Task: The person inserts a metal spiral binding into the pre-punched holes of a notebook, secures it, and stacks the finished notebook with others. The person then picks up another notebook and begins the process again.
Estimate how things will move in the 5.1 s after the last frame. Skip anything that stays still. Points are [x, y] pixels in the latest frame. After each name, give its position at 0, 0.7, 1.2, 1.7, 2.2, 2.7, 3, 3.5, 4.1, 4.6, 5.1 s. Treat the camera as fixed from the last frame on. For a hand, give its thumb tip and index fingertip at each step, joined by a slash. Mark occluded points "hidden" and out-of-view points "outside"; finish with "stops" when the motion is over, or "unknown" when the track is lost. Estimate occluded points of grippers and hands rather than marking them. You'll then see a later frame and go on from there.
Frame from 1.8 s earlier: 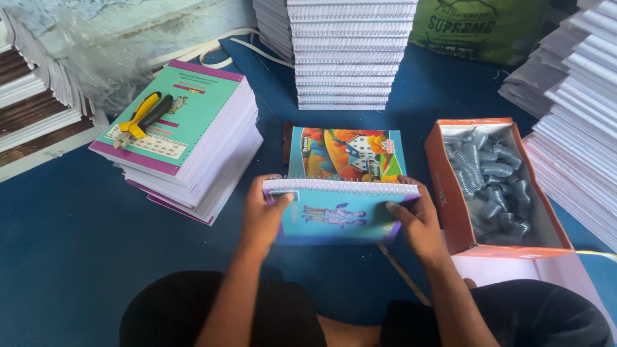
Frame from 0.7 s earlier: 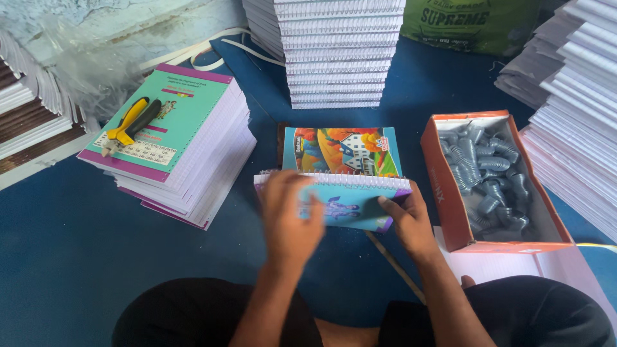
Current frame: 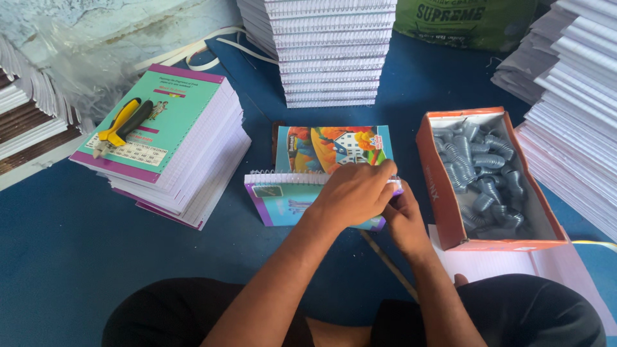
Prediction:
teal spiral-bound notebook: [322, 199] [321, 199] [319, 199] [319, 199] [319, 199] [317, 202] [318, 203] [321, 204] [327, 204] [337, 206] [341, 208]
left hand: [396, 185]/[386, 175] [388, 189]/[384, 178] [389, 191]/[392, 176] [388, 187]/[391, 172] [389, 184]/[386, 177] [393, 187]/[395, 182] [392, 189]/[394, 169] [391, 189]/[390, 166] [275, 196]/[267, 177] [286, 202]/[276, 187] [288, 212]/[282, 200]
right hand: [378, 203]/[380, 178] [398, 187]/[392, 183] [405, 187]/[397, 185] [403, 186]/[395, 185] [403, 182]/[395, 179] [409, 179]/[401, 176] [408, 176]/[401, 177] [401, 179]/[400, 168] [378, 202]/[381, 188] [385, 206]/[394, 190] [384, 214]/[391, 198]

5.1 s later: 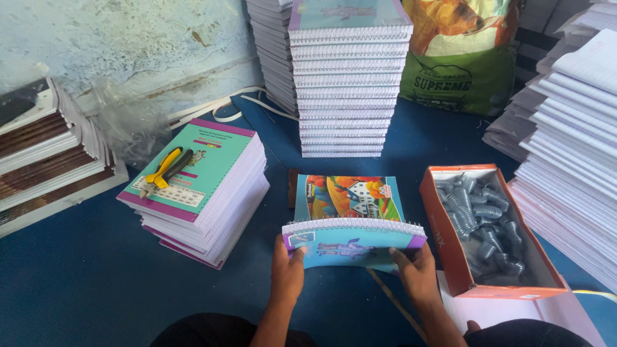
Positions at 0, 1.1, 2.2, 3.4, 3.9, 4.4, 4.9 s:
teal spiral-bound notebook: [353, 245] [366, 189] outside outside outside outside outside
left hand: [304, 247]/[299, 236] [307, 196]/[301, 182] [303, 1]/[294, 2] [293, 6]/[285, 7] [291, 12]/[288, 9] [271, 29]/[273, 43] [332, 174]/[331, 169]
right hand: [393, 252]/[399, 236] [416, 195]/[419, 183] outside/[402, 2] [389, 2]/[391, 11] [387, 3]/[389, 10] [427, 7]/[409, 32] [375, 151]/[364, 163]

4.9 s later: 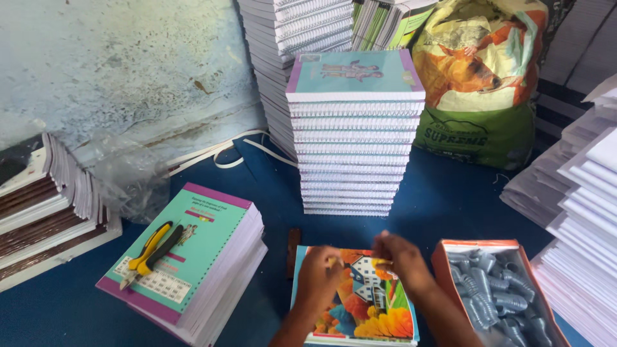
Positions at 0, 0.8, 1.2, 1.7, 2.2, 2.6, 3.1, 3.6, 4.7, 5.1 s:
teal unbound hole-punched notebook: [178, 252] [178, 252] [178, 252] [178, 252] [178, 252] [178, 252] [185, 235] stops
yellow and black cutting pliers: [149, 254] [149, 254] [167, 232] [169, 239] stops
left hand: [339, 261]/[337, 253] [231, 229]/[223, 212] [174, 235]/[161, 218] [251, 238]/[232, 220] [245, 225]/[231, 211] [242, 220]/[231, 207] [242, 219]/[231, 217] stops
right hand: [387, 234]/[375, 243] [364, 284]/[365, 275] [363, 285]/[364, 276] [363, 285]/[364, 277] [363, 284]/[365, 276] [363, 281]/[365, 275] [273, 233]/[280, 216] [259, 222]/[257, 205] [254, 211]/[259, 200] [255, 213]/[252, 203]

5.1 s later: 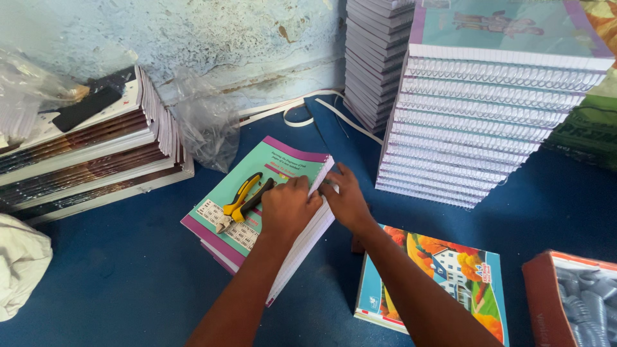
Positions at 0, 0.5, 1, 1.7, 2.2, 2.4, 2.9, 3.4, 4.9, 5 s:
teal unbound hole-punched notebook: [258, 201] [260, 202] [260, 203] [258, 203] [266, 204] [267, 201] [326, 219] [411, 255] [427, 208] [431, 210]
left hand: [315, 192]/[302, 188] [322, 191]/[303, 185] [306, 180]/[297, 187] [308, 174]/[296, 192] [266, 215]/[249, 186] [257, 207]/[243, 183] [256, 208]/[238, 188] [332, 210]/[335, 191] [406, 207]/[395, 197] [408, 205]/[396, 198]
right hand: [324, 186]/[321, 175] [327, 193]/[320, 182] [328, 190]/[325, 184] [316, 175]/[316, 182] [302, 195]/[307, 187] [305, 195]/[310, 185] [376, 216]/[373, 203] [460, 265]/[456, 252] [453, 308]/[416, 327] [468, 308]/[401, 320]

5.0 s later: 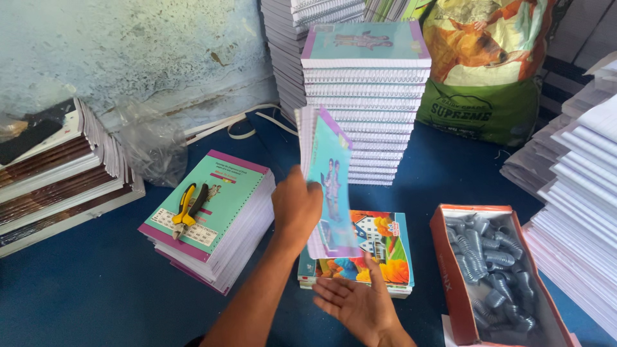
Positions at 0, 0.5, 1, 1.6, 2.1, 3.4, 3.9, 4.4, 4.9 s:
teal unbound hole-punched notebook: [328, 183] [345, 231] [361, 249] [372, 241] [372, 224] [374, 230] [373, 228] [369, 229] [366, 232]
left hand: [312, 183]/[305, 180] [328, 228]/[320, 214] [294, 244]/[300, 243] [322, 237]/[324, 238] [317, 242]/[317, 228] [320, 234]/[311, 211] [320, 232]/[313, 215] [322, 230]/[315, 215] [321, 235]/[304, 208]
right hand: [371, 256]/[331, 281] [374, 258]/[367, 255] [404, 264]/[397, 265] [418, 242]/[417, 235] [413, 248]/[410, 233] [425, 239]/[420, 228] [422, 239]/[418, 228] [437, 222]/[434, 197] [354, 231]/[345, 202]

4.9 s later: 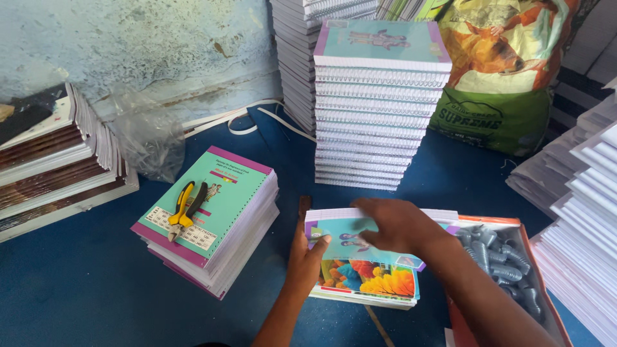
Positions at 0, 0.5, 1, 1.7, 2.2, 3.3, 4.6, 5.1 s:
teal unbound hole-punched notebook: [376, 237] [374, 225] [396, 215] [397, 224] [386, 231] [365, 263] [368, 259] [374, 259]
left hand: [329, 238]/[312, 209] [321, 234]/[289, 216] [359, 226]/[353, 214] [358, 231]/[348, 219] [357, 238]/[336, 220] [362, 290]/[361, 294] [356, 258]/[353, 248] [356, 253]/[354, 241]
right hand: [364, 236]/[357, 205] [382, 216]/[376, 202] [427, 224]/[422, 216] [415, 237]/[422, 219] [410, 220]/[408, 206] [361, 240]/[346, 213] [379, 236]/[363, 220] [484, 233]/[485, 224]

